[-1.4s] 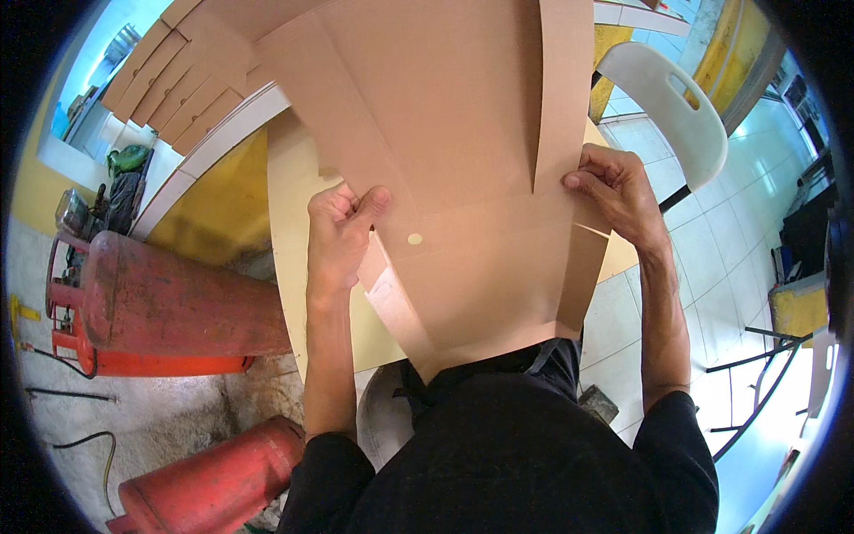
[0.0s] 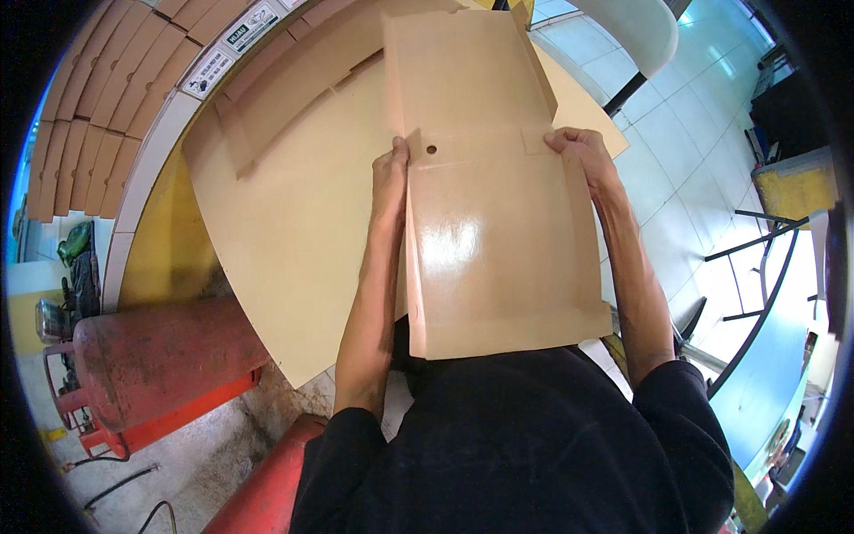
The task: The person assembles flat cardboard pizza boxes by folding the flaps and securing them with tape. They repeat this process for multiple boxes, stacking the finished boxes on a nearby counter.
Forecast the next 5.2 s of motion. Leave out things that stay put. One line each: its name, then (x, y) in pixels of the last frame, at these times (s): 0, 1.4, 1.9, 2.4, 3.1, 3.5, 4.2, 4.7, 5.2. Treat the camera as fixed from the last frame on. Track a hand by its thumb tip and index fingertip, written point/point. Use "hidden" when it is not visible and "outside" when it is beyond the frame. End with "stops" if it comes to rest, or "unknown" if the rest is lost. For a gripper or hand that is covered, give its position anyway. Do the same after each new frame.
brown cardboard pizza box: (483, 167) (486, 172) (479, 177) (471, 181) (455, 186) (449, 178) (444, 165) stops
left hand: (400, 137)/(416, 168) (417, 204)/(439, 229) (417, 241)/(433, 267) (422, 274)/(431, 297) (433, 304)/(440, 311) (426, 289)/(437, 305) (409, 269)/(428, 282) (419, 279)/(437, 296) (437, 309)/(441, 322)
right hand: (546, 136)/(542, 146) (567, 184)/(551, 193) (561, 208)/(547, 222) (554, 235)/(542, 245) (557, 277)/(558, 275) (551, 268)/(551, 260) (597, 200)/(552, 227) (551, 264)/(546, 270) (551, 264)/(547, 268)

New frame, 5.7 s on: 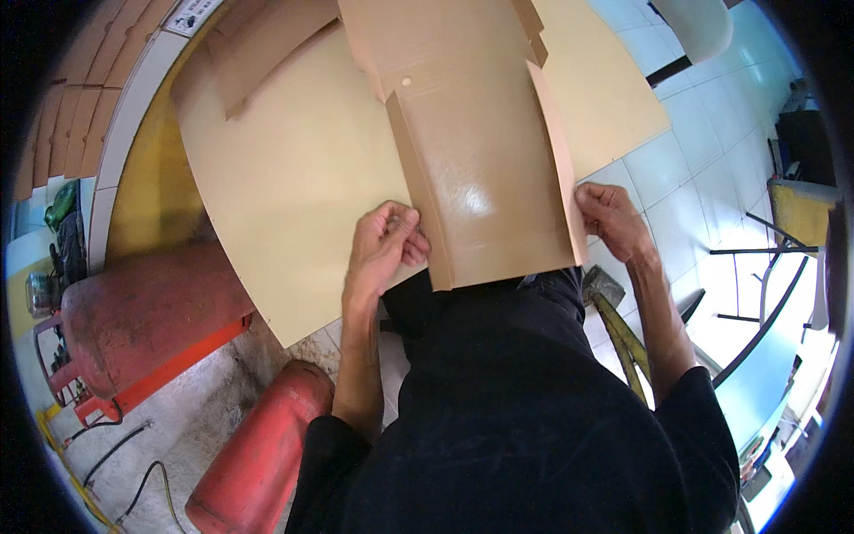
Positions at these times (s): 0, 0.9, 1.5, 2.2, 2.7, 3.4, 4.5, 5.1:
brown cardboard pizza box: (464, 100) (485, 116) (494, 119) (506, 145) (507, 121) (455, 109) (714, 24) (423, 46)
left hand: (410, 210)/(416, 226) (425, 211)/(435, 239) (428, 166)/(426, 190) (437, 138)/(441, 161) (450, 108)/(438, 104) (367, 147)/(367, 131) unknown
right hand: (580, 190)/(566, 201) (579, 200)/(567, 212) (580, 179)/(570, 190) (580, 134)/(573, 147) (608, 149)/(580, 126) (733, 245)/(663, 135) unknown

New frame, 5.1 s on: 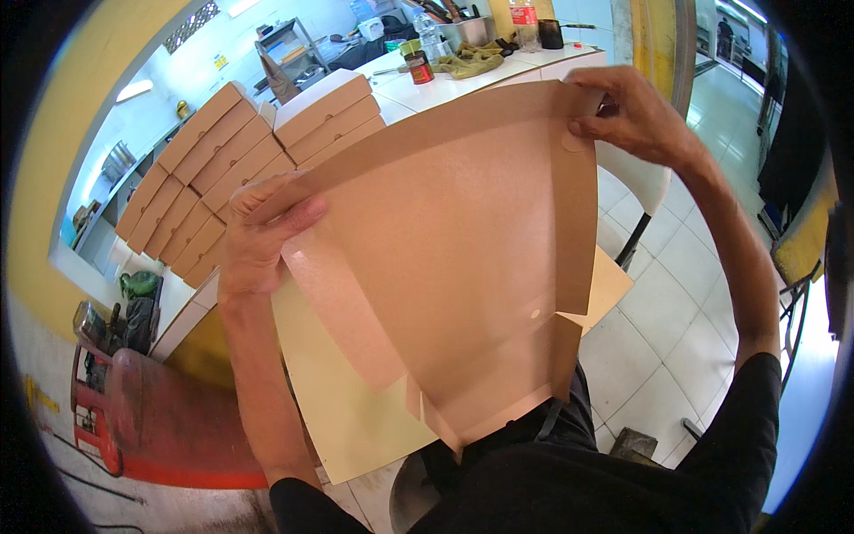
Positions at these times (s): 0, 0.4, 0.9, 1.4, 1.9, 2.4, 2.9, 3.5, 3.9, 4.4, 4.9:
brown cardboard pizza box: (460, 287) (458, 307) (491, 302) (497, 304) (447, 315) (400, 291) (435, 327) (460, 318) (434, 364) (418, 381) (440, 354)
left hand: (324, 208)/(318, 185) (372, 230)/(371, 205) (374, 211)/(384, 203) (358, 240)/(358, 232) (299, 234)/(300, 236) (222, 326)/(233, 332) (407, 354)/(402, 338) (401, 252)/(386, 232) (449, 281)/(434, 252) (518, 375)/(519, 365) (544, 351)/(539, 322)
right hand: (579, 121)/(565, 84) (515, 123)/(492, 71) (415, 219)/(421, 208) (410, 229)/(404, 217) (506, 193)/(508, 187) (626, 188)/(618, 170) (562, 292)/(563, 282) (564, 225)/(556, 209) (557, 334)/(553, 306) (571, 351)/(563, 335) (577, 332)/(566, 321)

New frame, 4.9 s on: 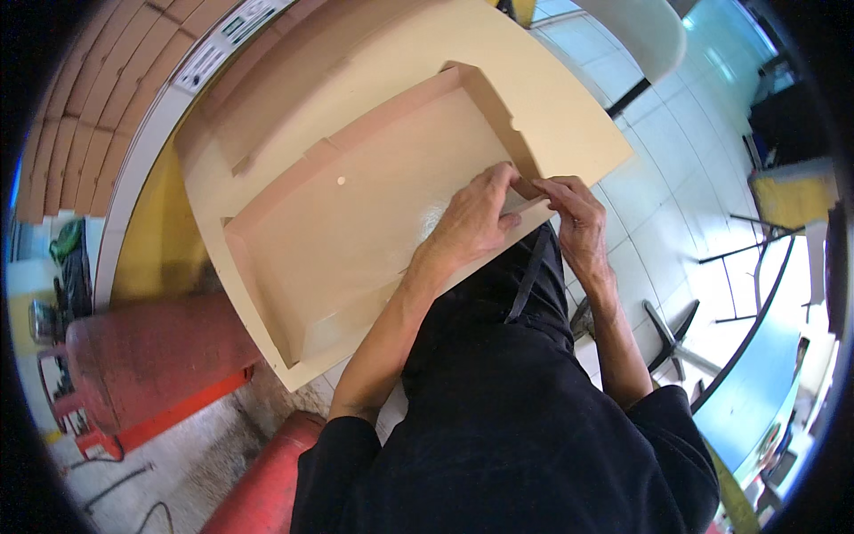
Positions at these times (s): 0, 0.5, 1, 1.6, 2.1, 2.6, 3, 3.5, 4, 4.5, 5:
brown cardboard pizza box: (380, 220) (385, 213) (389, 206) (389, 204) (381, 205) (385, 210) (390, 215) (392, 219) (390, 220) (384, 219) (453, 180)
left hand: (517, 216)/(511, 179) (560, 189)/(544, 182) (555, 186)/(538, 180) (545, 179)/(535, 174) (546, 178)/(537, 178) (552, 176)/(544, 173) (550, 177)/(541, 175) (547, 179)/(545, 178) (543, 180)/(543, 179) (538, 178)/(535, 170) (547, 320)/(552, 322)
right hand: (559, 197)/(546, 182) (562, 202)/(576, 161) (538, 194)/(553, 179) (549, 193)/(561, 184) (552, 190)/(565, 182) (558, 196)/(568, 181) (553, 191)/(565, 176) (549, 185)/(562, 168) (548, 185)/(563, 167) (579, 179)/(581, 173) (603, 186)/(608, 163)

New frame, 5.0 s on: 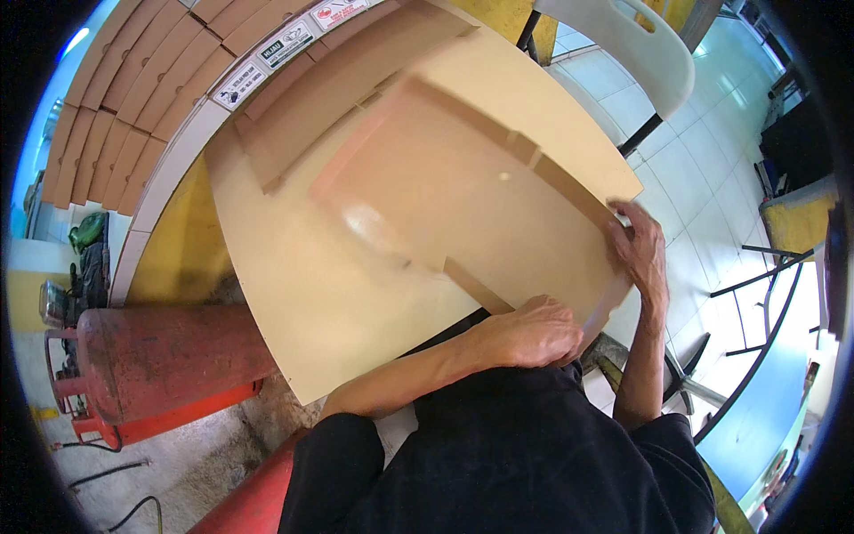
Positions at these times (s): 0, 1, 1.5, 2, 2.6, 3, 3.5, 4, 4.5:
brown cardboard pizza box: (474, 214) (484, 168) (484, 152) (484, 147) (484, 150) (480, 150) (436, 207) (416, 236) (421, 223)
left hand: (556, 348)/(561, 350) (530, 307)/(522, 308) (519, 272)/(504, 274) (510, 268)/(496, 273) (506, 272)/(502, 267) (509, 266)/(504, 261) (375, 329)/(364, 307) (499, 297)/(496, 284) (536, 261)/(537, 245)
right hand: (613, 221)/(618, 199) (545, 262)/(549, 248) (527, 275)/(535, 252) (519, 276)/(526, 250) (516, 270)/(526, 245) (518, 261)/(527, 239) (608, 243)/(612, 207) (574, 285)/(567, 265) (580, 253)/(586, 222)

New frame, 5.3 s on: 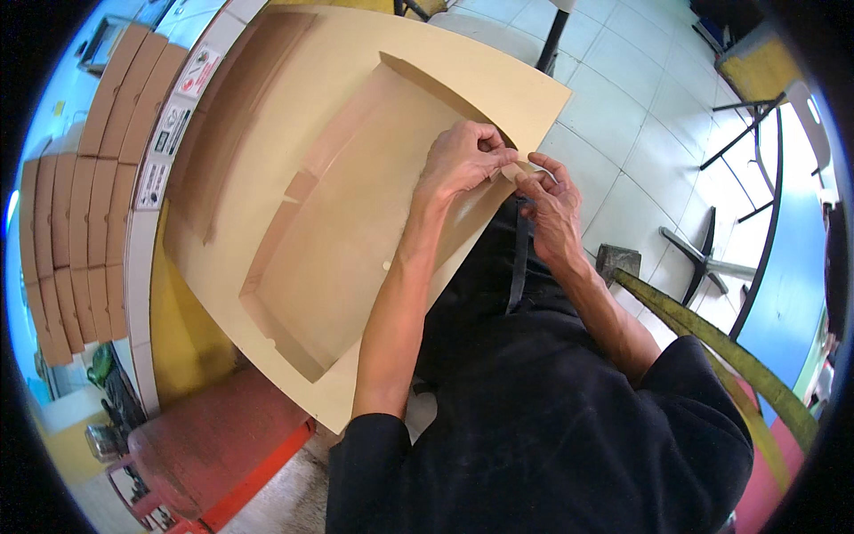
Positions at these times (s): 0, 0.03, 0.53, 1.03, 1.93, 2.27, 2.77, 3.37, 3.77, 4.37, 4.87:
brown cardboard pizza box: (367, 220) (368, 217) (368, 216) (367, 228) (425, 171) (394, 150) (375, 156) (373, 155) (376, 150) (374, 155) (394, 162)
left hand: (517, 156)/(497, 162) (516, 155)/(495, 162) (509, 150)/(492, 160) (512, 155)/(506, 159) (509, 281)/(516, 283) (514, 273)/(508, 257) (463, 240)/(455, 253) (458, 242)/(449, 249) (459, 240)/(452, 245) (471, 244)/(468, 237) (413, 234)/(385, 224)
right hand: (519, 176)/(527, 159) (519, 175)/(527, 159) (516, 175)/(527, 155) (511, 158)/(522, 138) (588, 148)/(589, 130) (517, 206)/(514, 195) (483, 240)/(482, 217) (476, 247)/(474, 217) (476, 243)/(475, 211) (482, 233)/(478, 193) (507, 239)/(504, 194)

